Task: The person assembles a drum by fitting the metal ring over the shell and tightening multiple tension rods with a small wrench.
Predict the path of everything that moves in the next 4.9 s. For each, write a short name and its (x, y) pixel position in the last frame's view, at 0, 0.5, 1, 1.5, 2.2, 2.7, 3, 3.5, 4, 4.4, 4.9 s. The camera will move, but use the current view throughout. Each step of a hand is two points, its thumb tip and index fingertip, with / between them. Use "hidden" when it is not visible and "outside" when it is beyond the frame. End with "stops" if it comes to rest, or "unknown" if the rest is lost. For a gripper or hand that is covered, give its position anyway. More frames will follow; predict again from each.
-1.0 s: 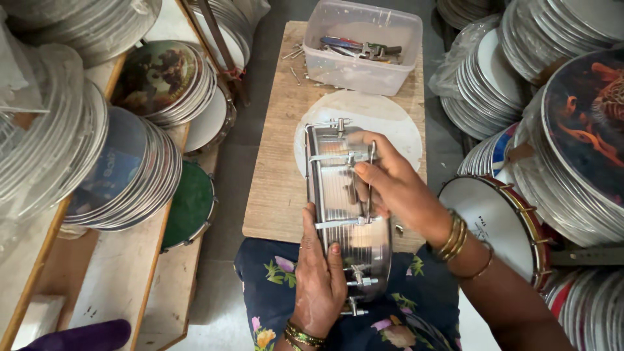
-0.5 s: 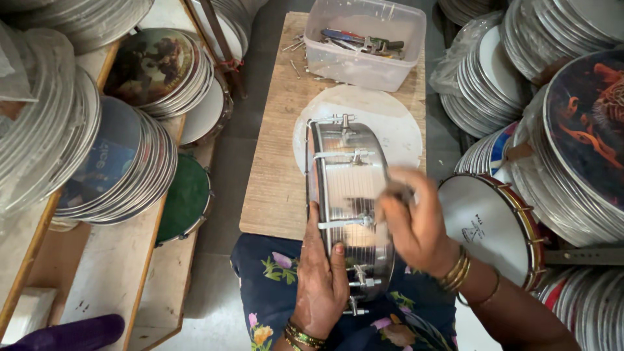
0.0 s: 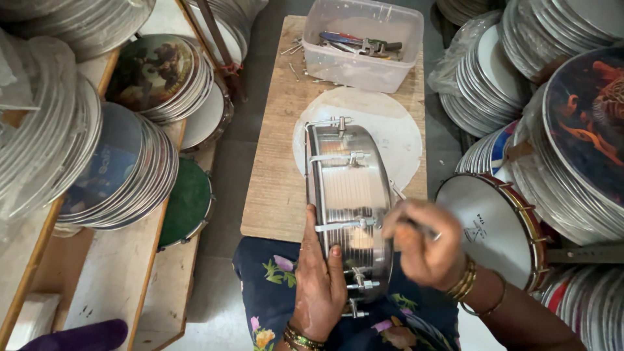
small metal wrench: (411, 226) (382, 182) (378, 186) (395, 213) (397, 211) (408, 200) (391, 197) (402, 227) (390, 191) (394, 191) (405, 240)
right hand: (397, 223)/(408, 197) (379, 168)/(374, 136) (367, 174)/(359, 145) (386, 216)/(387, 192) (386, 214)/(383, 194) (400, 198)/(405, 166) (386, 201)/(382, 173) (399, 218)/(405, 194) (383, 176)/(373, 150) (388, 176)/(380, 153) (394, 239)/(403, 225)

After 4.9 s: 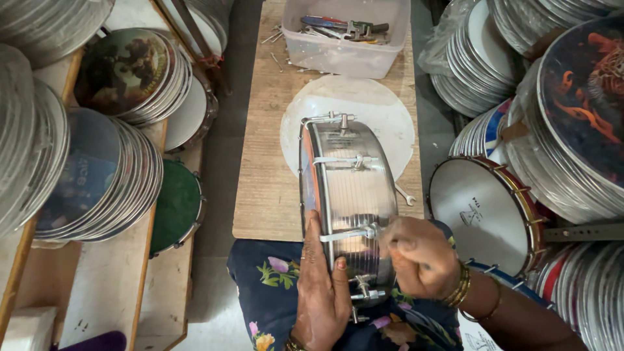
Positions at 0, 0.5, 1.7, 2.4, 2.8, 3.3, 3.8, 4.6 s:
steel-shell drum with tension rods: (349, 212) (347, 221) (344, 209) (344, 207) (343, 226) (340, 218) (336, 208) (330, 224)
small metal wrench: (405, 244) (387, 195) (411, 255) (401, 222) (399, 208) (388, 266) (391, 227) (388, 248)
left hand: (337, 257)/(308, 218) (332, 260)/(306, 222) (330, 262)/(304, 221) (331, 261)/(305, 218) (327, 264)/(299, 225) (326, 259)/(298, 220) (324, 261)/(294, 222) (313, 262)/(284, 226)
right hand: (393, 242)/(401, 229) (385, 193)/(379, 159) (398, 254)/(413, 240) (392, 226)/(400, 200) (392, 211)/(394, 170) (375, 272)/(376, 274) (381, 233)/(392, 201) (380, 249)/(395, 231)

